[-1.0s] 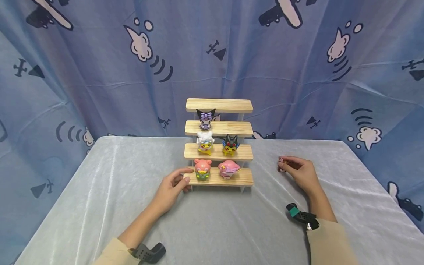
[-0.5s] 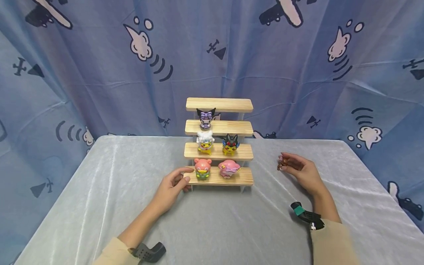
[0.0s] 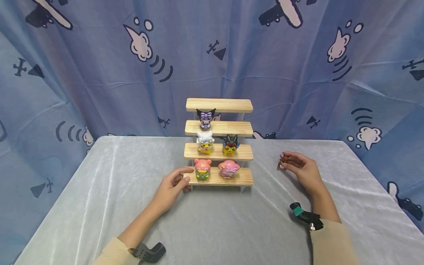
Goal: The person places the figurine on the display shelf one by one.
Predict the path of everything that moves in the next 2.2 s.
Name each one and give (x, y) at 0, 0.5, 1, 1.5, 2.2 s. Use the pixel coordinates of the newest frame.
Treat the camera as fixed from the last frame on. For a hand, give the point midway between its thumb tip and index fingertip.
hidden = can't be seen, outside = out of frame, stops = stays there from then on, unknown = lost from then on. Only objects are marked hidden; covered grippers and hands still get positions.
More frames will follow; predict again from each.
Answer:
small brown figurine: (283, 160) (287, 151) (285, 140) (266, 126) hidden
right hand: (288, 159) (292, 150) (290, 140) (272, 126) unknown

